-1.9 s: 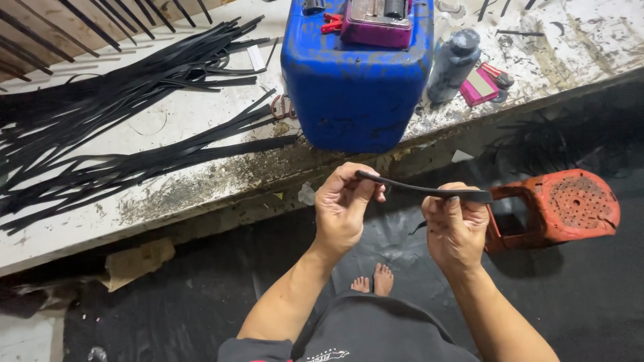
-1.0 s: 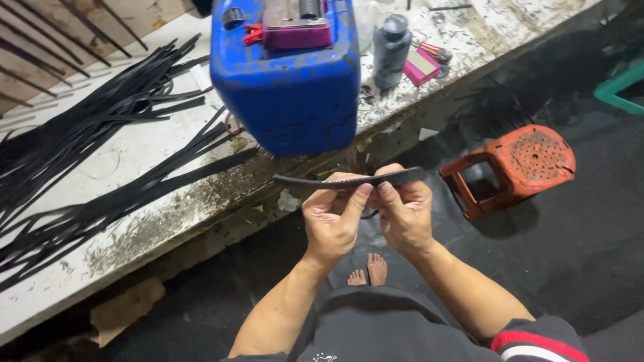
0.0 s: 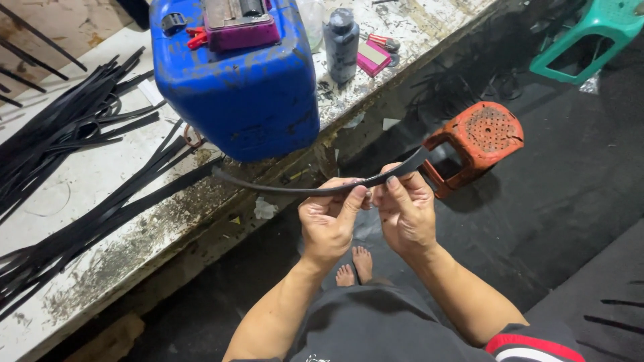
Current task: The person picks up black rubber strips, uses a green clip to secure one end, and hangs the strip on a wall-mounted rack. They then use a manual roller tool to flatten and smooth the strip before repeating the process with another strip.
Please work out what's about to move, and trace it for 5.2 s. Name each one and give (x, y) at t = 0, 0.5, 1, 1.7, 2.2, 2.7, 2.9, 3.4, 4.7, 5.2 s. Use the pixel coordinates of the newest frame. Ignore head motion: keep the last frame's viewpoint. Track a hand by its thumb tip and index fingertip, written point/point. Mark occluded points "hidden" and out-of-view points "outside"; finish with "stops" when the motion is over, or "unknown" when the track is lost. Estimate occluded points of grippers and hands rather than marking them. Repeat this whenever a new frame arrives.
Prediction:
long black rubber strip: (362, 184) (365, 183) (409, 156) (527, 67) (550, 29) outside outside outside (503, 38) (454, 70)
left hand: (364, 187)/(363, 184) (376, 184)/(374, 180) (424, 157)/(421, 154) (538, 66)/(537, 63) (553, 33)/(550, 34) (579, 5)/(579, 13) outside outside/(581, 2) (510, 44)/(503, 44) (454, 83)/(456, 84)
right hand: (388, 176)/(386, 178) (425, 162)/(414, 163) (478, 128)/(473, 131) (578, 39)/(575, 42) outside outside outside outside outside (480, 16)/(477, 22)

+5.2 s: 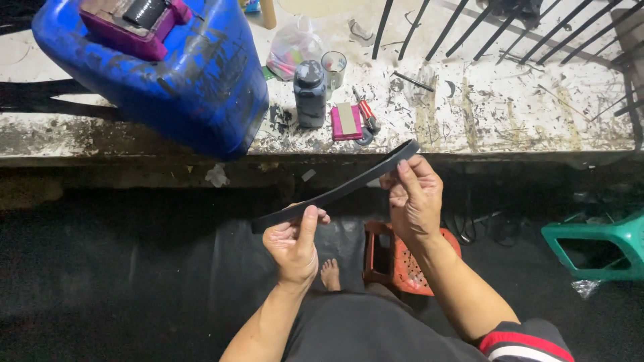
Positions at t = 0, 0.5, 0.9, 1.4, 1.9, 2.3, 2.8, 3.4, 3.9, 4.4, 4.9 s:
long black rubber strip: (332, 195) (311, 187) (301, 171) (297, 127) (300, 102) (312, 102) (313, 105) (319, 102) (313, 108) (328, 135) (333, 197)
lime green clothes clip: hidden hidden hidden hidden hidden hidden hidden hidden (340, 19) (385, 74) (400, 132)
left hand: (314, 208)/(315, 210) (297, 202)/(300, 204) (289, 183)/(288, 181) (309, 122)/(308, 125) (299, 111)/(304, 109) (306, 116)/(305, 115) (308, 120)/(305, 118) (313, 118)/(309, 114) (306, 119)/(308, 121) (318, 147)/(315, 143) (321, 208)/(324, 208)
right hand: (402, 163)/(398, 166) (378, 151)/(374, 154) (368, 119)/(365, 120) (329, 95)/(329, 99) (325, 92)/(325, 95) (315, 47)/(308, 52) (313, 88)/(305, 78) (309, 63)/(312, 62) (345, 29)/(352, 20) (395, 81)/(394, 70) (418, 127)/(408, 123)

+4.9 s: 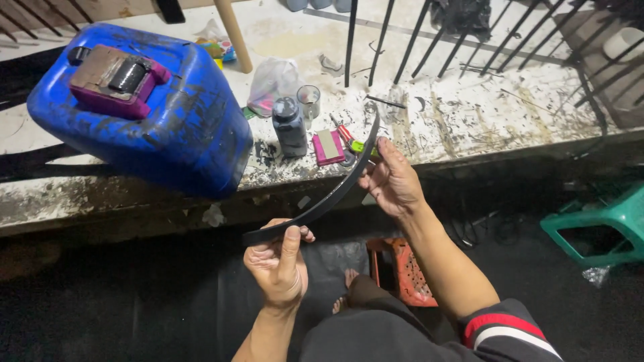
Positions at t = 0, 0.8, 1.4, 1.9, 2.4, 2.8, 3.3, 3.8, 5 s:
long black rubber strip: (307, 216) (346, 233) (444, 227) (478, 238) (515, 255) (522, 250) (500, 241) (469, 251) (454, 265)
lime green clothes clip: (362, 148) (477, 169) (598, 183) (641, 207) outside outside outside (630, 210) (626, 238)
left hand: (294, 228)/(297, 227) (319, 252)/(324, 253) (392, 241)/(391, 241) (417, 247)/(414, 250) (437, 257)/(435, 259) (448, 260)/(442, 260) (433, 255)/(427, 253) (413, 268)/(406, 266) (391, 277)/(390, 279)
right hand: (378, 142)/(368, 139) (492, 177)/(495, 182) (606, 190)/(608, 196) (635, 218)/outside outside outside outside (625, 228)/(625, 221) (604, 254)/(612, 261)

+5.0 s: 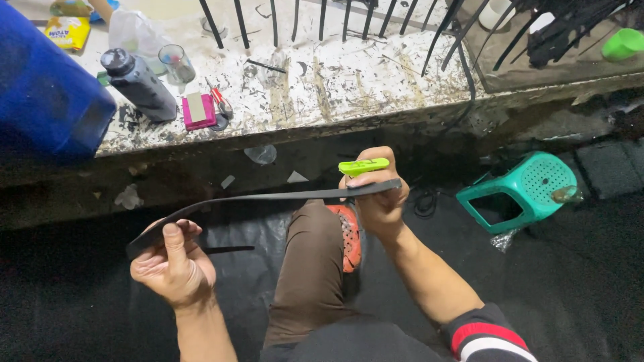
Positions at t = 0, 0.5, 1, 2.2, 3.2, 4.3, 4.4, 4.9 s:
long black rubber strip: (211, 202) (215, 206) (215, 204) (227, 185) (252, 180) outside outside hidden
lime green clothes clip: (363, 166) (371, 180) (371, 175) (374, 154) (391, 146) outside hidden hidden
left hand: (173, 223)/(177, 226) (171, 226)/(183, 239) (171, 227)/(176, 228) (189, 207)/(193, 209) (209, 201)/(216, 209) (232, 80)/(232, 98) (228, 45)/(241, 53) outside
right hand: (348, 184)/(351, 189) (346, 192)/(358, 200) (354, 193)/(357, 197) (367, 173)/(367, 166) (388, 162)/(389, 167) outside unknown

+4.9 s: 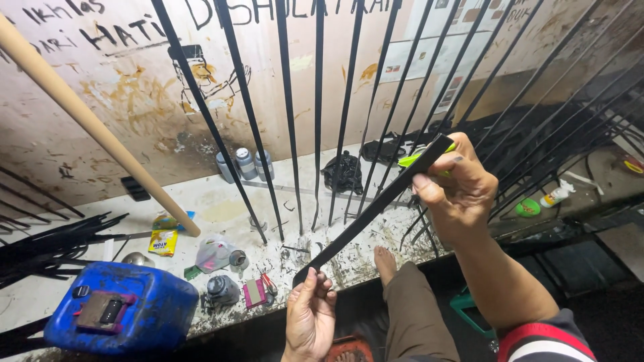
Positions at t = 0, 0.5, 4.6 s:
long black rubber strip: (327, 253) (351, 198) (396, 97)
lime green clothes clip: (421, 156) (443, 91) hidden
left hand: (311, 272)/(316, 277) (344, 240)/(342, 268) (409, 71)/(404, 69)
right hand: (416, 178)/(426, 178) (424, 110)/(431, 117) unknown

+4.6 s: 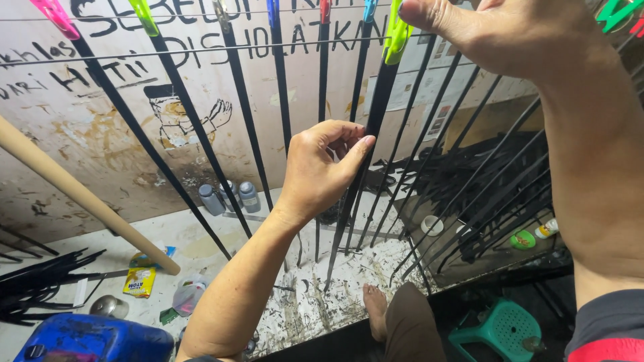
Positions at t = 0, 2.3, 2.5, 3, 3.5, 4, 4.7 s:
long black rubber strip: (360, 166) (429, 169) (428, 169) (426, 166) (422, 186) (375, 282) (375, 282)
left hand: (372, 140)/(368, 136) (475, 113)/(473, 113) (474, 111)/(472, 111) (475, 111)/(471, 111) (440, 215)/(444, 210) (396, 320)/(398, 321) outside

